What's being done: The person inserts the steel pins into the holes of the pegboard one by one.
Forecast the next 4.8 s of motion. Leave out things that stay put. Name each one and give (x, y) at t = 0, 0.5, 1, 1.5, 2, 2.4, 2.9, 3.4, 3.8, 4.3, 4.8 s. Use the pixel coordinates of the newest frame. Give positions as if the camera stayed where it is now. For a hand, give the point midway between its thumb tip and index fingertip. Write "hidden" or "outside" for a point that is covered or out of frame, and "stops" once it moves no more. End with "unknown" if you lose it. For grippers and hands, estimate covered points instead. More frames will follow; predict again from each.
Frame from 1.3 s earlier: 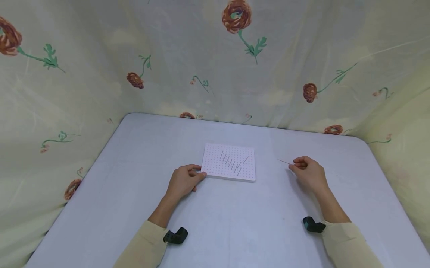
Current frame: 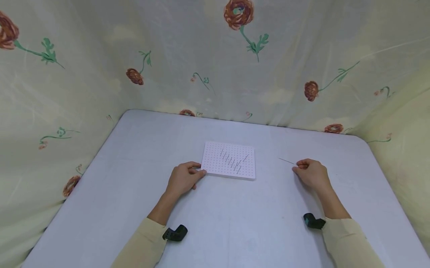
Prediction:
thin steel pin: (287, 161) (287, 161) (285, 160) (283, 160) (285, 159) (287, 158) (280, 157) (271, 157) (259, 154) (253, 154) (251, 154)
right hand: (295, 164) (294, 164) (291, 163) (291, 163) (293, 164) (292, 162) (288, 157) (278, 150) (267, 148) (262, 148) (259, 148)

